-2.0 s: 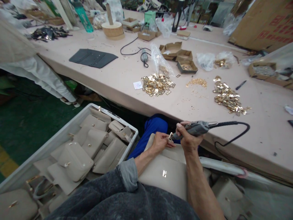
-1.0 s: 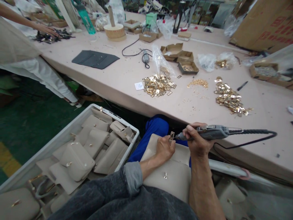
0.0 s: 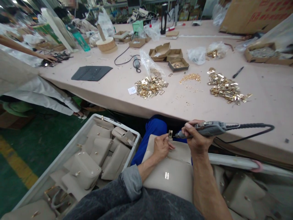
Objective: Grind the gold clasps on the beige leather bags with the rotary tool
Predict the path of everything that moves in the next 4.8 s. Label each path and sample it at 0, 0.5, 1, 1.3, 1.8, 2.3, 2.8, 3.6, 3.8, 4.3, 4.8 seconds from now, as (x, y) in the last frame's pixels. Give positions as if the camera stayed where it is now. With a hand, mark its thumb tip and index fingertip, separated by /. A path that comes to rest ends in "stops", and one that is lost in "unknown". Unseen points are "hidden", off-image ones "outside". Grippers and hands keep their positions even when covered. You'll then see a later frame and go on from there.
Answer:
gray corded rotary tool: (205, 129) (198, 129) (195, 128) (196, 129) (196, 129) (196, 129) (197, 129) (201, 129) (200, 129) (195, 129) (188, 127)
right hand: (185, 124)/(190, 125) (179, 125)/(183, 126) (176, 125)/(181, 126) (177, 124)/(181, 126) (177, 124)/(181, 125) (180, 123)/(185, 123) (181, 123)/(187, 124) (185, 123)/(189, 124) (184, 124)/(188, 124) (177, 124)/(181, 124) (172, 123)/(176, 123)

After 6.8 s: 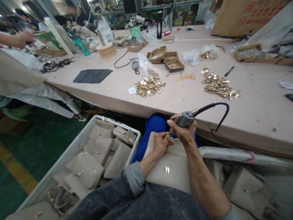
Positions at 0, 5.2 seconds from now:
gray corded rotary tool: (182, 121) (227, 139)
left hand: (172, 133)/(173, 135) (133, 141)/(132, 140)
right hand: (169, 121)/(172, 119) (239, 134)/(237, 132)

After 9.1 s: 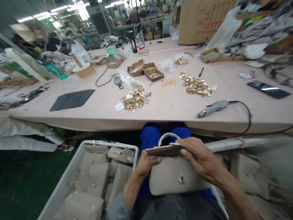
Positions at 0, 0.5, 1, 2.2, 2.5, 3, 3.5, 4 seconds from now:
beige leather bag with handle: (176, 171) (171, 171) (173, 172) (172, 172) (172, 172) (171, 171) (163, 165) (158, 156)
left hand: (163, 160)/(160, 153) (154, 144)/(153, 141) (175, 153)/(174, 151) (164, 138)/(165, 140) (171, 148)/(172, 150) (149, 130)/(146, 129) (169, 143)/(165, 143) (166, 145)/(161, 145)
right hand: (183, 152)/(176, 143) (174, 149)/(170, 149) (173, 149)/(170, 149) (173, 148)/(169, 147) (172, 148)/(169, 147) (173, 148)/(169, 148) (174, 143)/(167, 143) (146, 111)/(145, 110)

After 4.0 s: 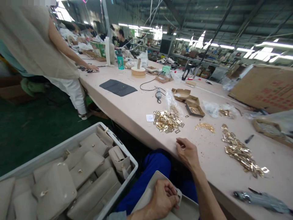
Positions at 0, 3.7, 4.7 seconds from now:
beige leather bag with handle: (167, 205) outside outside
small gold clasp plate: hidden (192, 187) (183, 200)
left hand: (183, 199)/(175, 194) (193, 209)/(181, 204) (188, 208)/(182, 203)
right hand: (178, 143)/(176, 140) (197, 201)/(194, 194) (192, 205)/(188, 196)

